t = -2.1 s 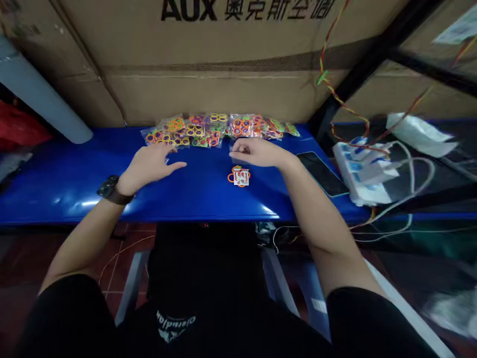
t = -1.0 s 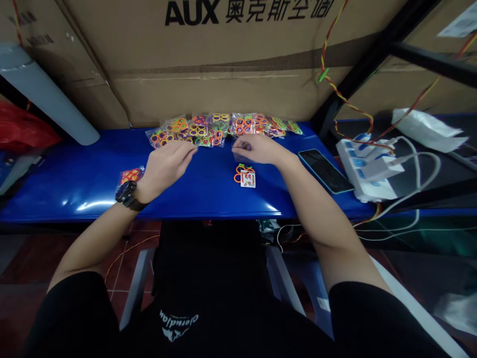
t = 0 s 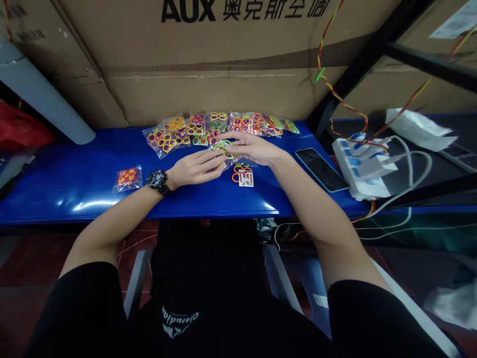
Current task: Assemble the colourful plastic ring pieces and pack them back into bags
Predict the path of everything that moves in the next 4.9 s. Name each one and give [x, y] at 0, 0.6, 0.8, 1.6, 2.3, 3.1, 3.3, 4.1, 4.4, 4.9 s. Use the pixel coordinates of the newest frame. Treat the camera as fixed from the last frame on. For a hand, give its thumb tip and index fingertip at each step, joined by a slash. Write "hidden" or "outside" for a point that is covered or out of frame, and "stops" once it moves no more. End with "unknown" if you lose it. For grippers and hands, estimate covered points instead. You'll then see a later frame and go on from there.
green plastic ring pieces: [222, 149] [222, 140] [219, 146] [220, 154] [214, 162] [212, 161] [212, 160] [215, 172] [214, 170] [212, 165]
clear plastic bag: [222, 151] [221, 139] [219, 143] [220, 151] [214, 157] [212, 155] [212, 154] [215, 163] [216, 162] [214, 158]
left hand: [217, 171]/[223, 173] [213, 145]/[211, 128] [208, 140]/[209, 130] [210, 141]/[217, 134] [218, 152]/[215, 138] [218, 154]/[211, 141] [220, 155]/[211, 141] [224, 166]/[219, 140] [223, 168]/[220, 134] [220, 157]/[214, 129]
right hand: [223, 151]/[214, 141] [220, 141]/[228, 137] [224, 140]/[226, 136] [222, 137]/[224, 136] [220, 144]/[217, 144] [219, 138]/[219, 138] [220, 135]/[221, 136] [220, 143]/[219, 145] [218, 148]/[221, 151] [218, 152]/[217, 156]

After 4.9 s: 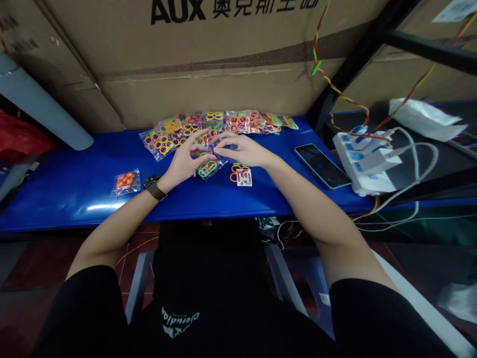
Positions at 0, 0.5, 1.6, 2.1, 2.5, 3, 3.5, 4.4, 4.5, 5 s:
green plastic ring pieces: [209, 166] [205, 161] [207, 157] [215, 151] [234, 128] [235, 129] [217, 147] [214, 149] [214, 148] [214, 163]
left hand: [217, 157]/[210, 130] [211, 154]/[208, 135] [210, 152]/[208, 138] [209, 148]/[210, 151] [197, 148]/[198, 142] [215, 175]/[221, 165] [210, 150]/[212, 149] [211, 152]/[211, 153] [210, 152]/[207, 154] [202, 160]/[196, 161]
right hand: [215, 153]/[214, 157] [219, 155]/[215, 156] [217, 151]/[218, 150] [215, 152]/[214, 151] [233, 123]/[237, 132] [233, 122]/[239, 134] [216, 141]/[219, 149] [212, 141]/[218, 151] [213, 138]/[219, 149] [210, 154]/[215, 162]

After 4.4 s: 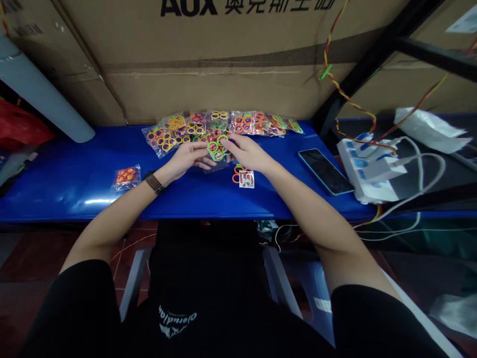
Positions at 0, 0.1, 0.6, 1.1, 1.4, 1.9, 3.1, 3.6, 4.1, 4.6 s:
green plastic ring pieces: [218, 148] [218, 147] [217, 163] [205, 169] [206, 166] [206, 170] [223, 181] [221, 182] stops
clear plastic bag: [216, 165] [216, 165] [216, 165] [216, 165] [216, 165] [216, 165] [216, 165] [216, 165] [216, 165] [212, 155]
white printed instruction card: hidden hidden [208, 156] [207, 163] [202, 160] [206, 164] [220, 176] stops
left hand: [215, 151]/[214, 152] [213, 151]/[210, 153] [206, 158]/[199, 160] [202, 166]/[196, 169] [199, 163]/[194, 166] [204, 167]/[197, 169] [216, 189]/[215, 172] [213, 186]/[213, 172] [208, 186]/[211, 174] [228, 185]/[228, 165]
right hand: [217, 140]/[222, 150] [218, 137]/[223, 149] [213, 153]/[218, 162] [212, 170]/[214, 168] [214, 173]/[214, 168] [216, 160]/[210, 150] [218, 175]/[216, 169] [216, 176]/[218, 173] [219, 170]/[218, 164] [234, 176]/[233, 161]

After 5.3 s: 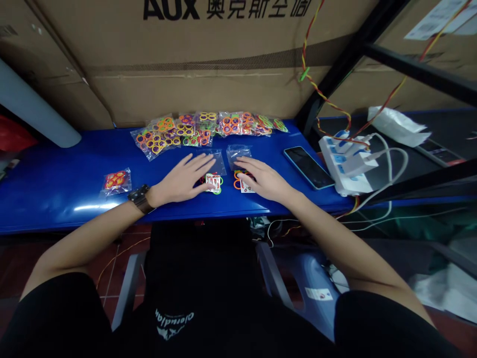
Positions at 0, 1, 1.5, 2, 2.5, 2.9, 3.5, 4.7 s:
red and yellow plastic ring pieces: [116, 180] [178, 204] [194, 137] [201, 130] [203, 132] [198, 134] [199, 149] [195, 164]
clear plastic bag: [116, 182] [180, 204] [195, 137] [200, 131] [200, 131] [196, 132] [200, 145] [195, 158]
left hand: [213, 187]/[217, 161] [174, 201]/[191, 199] [188, 143]/[200, 144] [196, 143]/[199, 142] [189, 138]/[196, 136] [194, 141]/[191, 118] [194, 139]/[199, 130] [204, 156]/[201, 131]
right hand: [237, 176]/[231, 165] [216, 123]/[208, 129] [202, 141]/[201, 121] [205, 140]/[207, 120] [208, 132]/[214, 125] [205, 136]/[214, 129] [203, 138]/[207, 135] [200, 141]/[204, 141]

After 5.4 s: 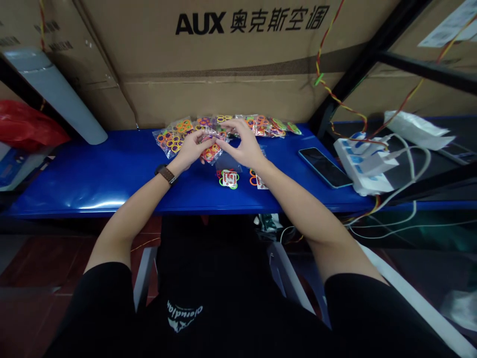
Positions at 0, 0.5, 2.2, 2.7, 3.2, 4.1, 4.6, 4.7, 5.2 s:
red and yellow plastic ring pieces: [211, 152] [216, 150] [220, 137] [220, 138] [220, 139] [210, 150] [201, 179] [204, 183] [202, 185]
clear plastic bag: [212, 148] [217, 146] [214, 136] [189, 154] [196, 164] stops
white printed instruction card: hidden hidden hidden hidden hidden [194, 152] [189, 182] [190, 181] [196, 183]
left hand: [219, 137]/[216, 138] [222, 140]/[221, 140] [207, 126]/[204, 134] [184, 149]/[182, 146] [199, 176]/[204, 165] [192, 153]/[188, 156] [187, 184]/[178, 184] [186, 184]/[178, 184] [196, 190]/[185, 186]
right hand: [216, 142]/[216, 128] [225, 126]/[225, 123] [223, 133]/[227, 138] unknown

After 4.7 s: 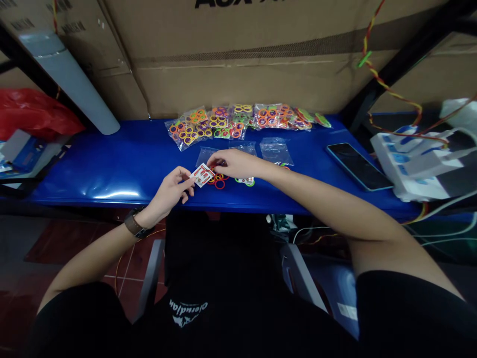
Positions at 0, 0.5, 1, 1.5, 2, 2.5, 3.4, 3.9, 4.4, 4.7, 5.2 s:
white printed instruction card: [287, 180] [287, 180] [287, 180] [287, 180] [287, 180] [287, 180] [310, 174] [346, 171] [277, 96] [236, 127] [236, 127]
clear plastic bag: [277, 151] [277, 151] [277, 151] [277, 151] [277, 151] [277, 151] [278, 148] [278, 128] [225, 140] [230, 149] [235, 152]
white printed instruction card: [202, 175] [208, 178] stops
left hand: [198, 179]/[190, 178] [208, 185]/[197, 180] [216, 184]/[199, 187] [213, 190]/[212, 177] [209, 189]/[206, 172] [187, 181]/[183, 166] [265, 143]/[268, 130] [259, 114]/[259, 109] [218, 124]/[216, 128] [223, 125]/[228, 127] [223, 126]/[231, 130]
right hand: [214, 169]/[206, 169] [210, 167]/[205, 169] [218, 163]/[212, 162] [215, 168]/[207, 169] [232, 152]/[224, 149] [318, 172]/[317, 161] [282, 179]/[290, 179] [303, 176]/[308, 180] [264, 104]/[252, 95] [236, 123]/[227, 120] [236, 120]/[230, 119]

